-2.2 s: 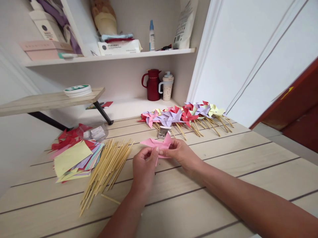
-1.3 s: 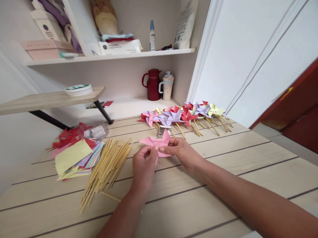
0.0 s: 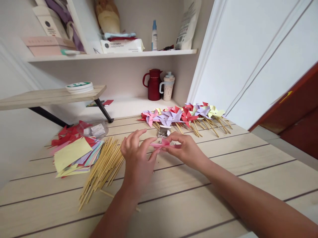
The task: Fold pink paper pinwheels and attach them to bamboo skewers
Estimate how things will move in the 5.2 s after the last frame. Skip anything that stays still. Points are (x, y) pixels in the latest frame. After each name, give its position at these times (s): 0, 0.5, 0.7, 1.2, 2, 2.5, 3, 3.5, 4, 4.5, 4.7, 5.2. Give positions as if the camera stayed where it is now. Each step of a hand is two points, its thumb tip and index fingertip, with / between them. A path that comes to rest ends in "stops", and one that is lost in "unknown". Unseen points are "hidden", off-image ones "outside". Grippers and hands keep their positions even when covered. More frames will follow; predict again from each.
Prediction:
pink paper pinwheel: (160, 145) (162, 147) (161, 147) (148, 140) (144, 139) (145, 140) (149, 141) (149, 141) (150, 141) (153, 142) (154, 143) (150, 142)
small metal thumbtack: (153, 171) (153, 171) (153, 171) (153, 171) (153, 171) (152, 172) (154, 172) (156, 169) (157, 167) stops
left hand: (156, 148)/(157, 141) (158, 148)/(161, 149) (157, 148)/(161, 150) (146, 143)/(147, 147) (142, 142)/(142, 142) (145, 143)/(144, 145) (148, 144)/(146, 149) (148, 145)/(144, 153) (149, 145)/(147, 152) (153, 146)/(152, 151) (154, 146)/(153, 152) (150, 145)/(148, 152)
right hand: (162, 148)/(163, 147) (162, 148)/(161, 150) (161, 147)/(161, 148) (165, 140)/(163, 137) (155, 168)/(155, 169) (152, 172)/(152, 173) (157, 165)/(155, 168) (156, 168)/(154, 171) (158, 163)/(156, 167) stops

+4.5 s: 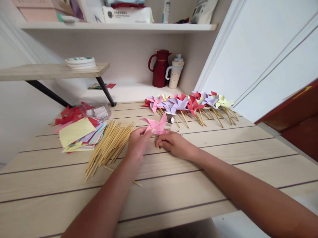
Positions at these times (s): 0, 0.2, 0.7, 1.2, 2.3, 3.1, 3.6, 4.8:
pink paper pinwheel: (157, 126) (157, 127) (154, 125) (149, 124) (150, 126) (153, 127) (155, 128) (157, 129)
left hand: (156, 130)/(155, 134) (158, 130)/(156, 136) (153, 128)/(151, 135) (149, 127)/(149, 134) (149, 128)/(146, 138) (152, 130)/(148, 139) (155, 130)/(152, 139) (158, 131)/(156, 138)
right hand: (161, 143)/(157, 149) (161, 144)/(157, 148) (160, 145)/(158, 148) (163, 136)/(161, 139) (164, 152)/(161, 151) (162, 147)/(158, 150) (161, 150)/(157, 149) (159, 146)/(160, 148)

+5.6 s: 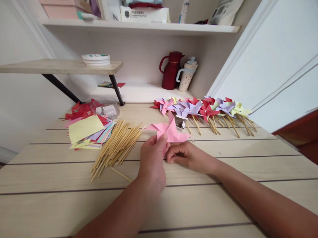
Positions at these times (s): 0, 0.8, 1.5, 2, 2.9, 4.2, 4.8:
pink paper pinwheel: (167, 132) (185, 142) (166, 133) (151, 126) (153, 126) (153, 119) (156, 120)
left hand: (169, 135)/(165, 145) (183, 146)/(183, 154) (165, 136)/(165, 142) (152, 130)/(150, 136) (156, 129)/(153, 134) (155, 122)/(151, 124) (161, 122)/(155, 125)
right hand: (169, 161)/(170, 165) (171, 147)/(165, 144) (182, 135)/(181, 137) (175, 137)/(173, 140) (186, 131)/(181, 133) (195, 127)/(188, 126) (197, 133)/(193, 134)

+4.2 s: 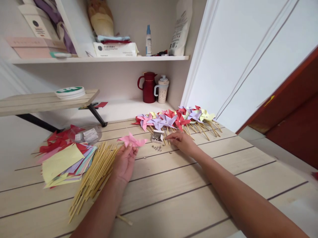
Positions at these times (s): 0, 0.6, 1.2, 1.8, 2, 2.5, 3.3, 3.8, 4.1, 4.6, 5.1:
pink paper pinwheel: (132, 141) (134, 142) (137, 143) (139, 143) (139, 143) (139, 143) (140, 143) stops
left hand: (133, 143)/(131, 146) (137, 143)/(134, 146) (139, 144)/(136, 148) (140, 144)/(137, 148) stops
right hand: (171, 139)/(166, 140) (174, 145)/(171, 146) (167, 145)/(165, 144) (168, 148)/(163, 147) (168, 148)/(165, 149) (168, 154)/(168, 155) (167, 150)/(167, 151) (166, 156)/(167, 154) (167, 150)/(166, 152) (166, 151)/(166, 154) (168, 155)/(167, 155)

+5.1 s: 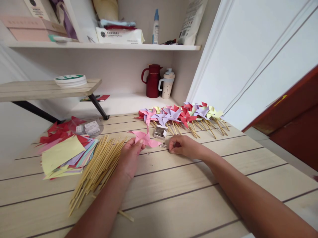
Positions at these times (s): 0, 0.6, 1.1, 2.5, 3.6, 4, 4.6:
small metal thumbtack: (168, 151) (166, 149) (171, 160) (180, 168) (177, 167) stops
right hand: (172, 152)/(171, 152) (170, 150)/(167, 150) (172, 158)/(172, 161) (179, 161)/(179, 162) (181, 170)/(180, 168) (180, 168)/(179, 168) (180, 168)/(181, 170)

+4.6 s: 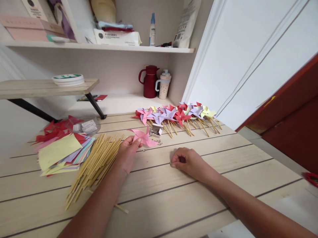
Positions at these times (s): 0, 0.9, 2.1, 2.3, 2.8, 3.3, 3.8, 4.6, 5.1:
small metal thumbtack: (171, 163) (170, 162) (156, 144) (155, 140) (155, 143) hidden hidden hidden hidden
left hand: (143, 139)/(141, 142) (145, 140)/(145, 141) (141, 138)/(140, 140) (141, 138)/(140, 141) (145, 140)/(145, 141) (149, 143)/(147, 143) (150, 143)/(150, 144) (142, 140)/(141, 142) (142, 140)/(142, 142)
right hand: (174, 164)/(175, 166) (173, 164)/(171, 162) (155, 146)/(158, 147) (154, 141)/(156, 143) (154, 144)/(156, 145) (151, 147)/(152, 149) (154, 142)/(157, 147) (163, 133)/(164, 134) (166, 139)/(165, 146)

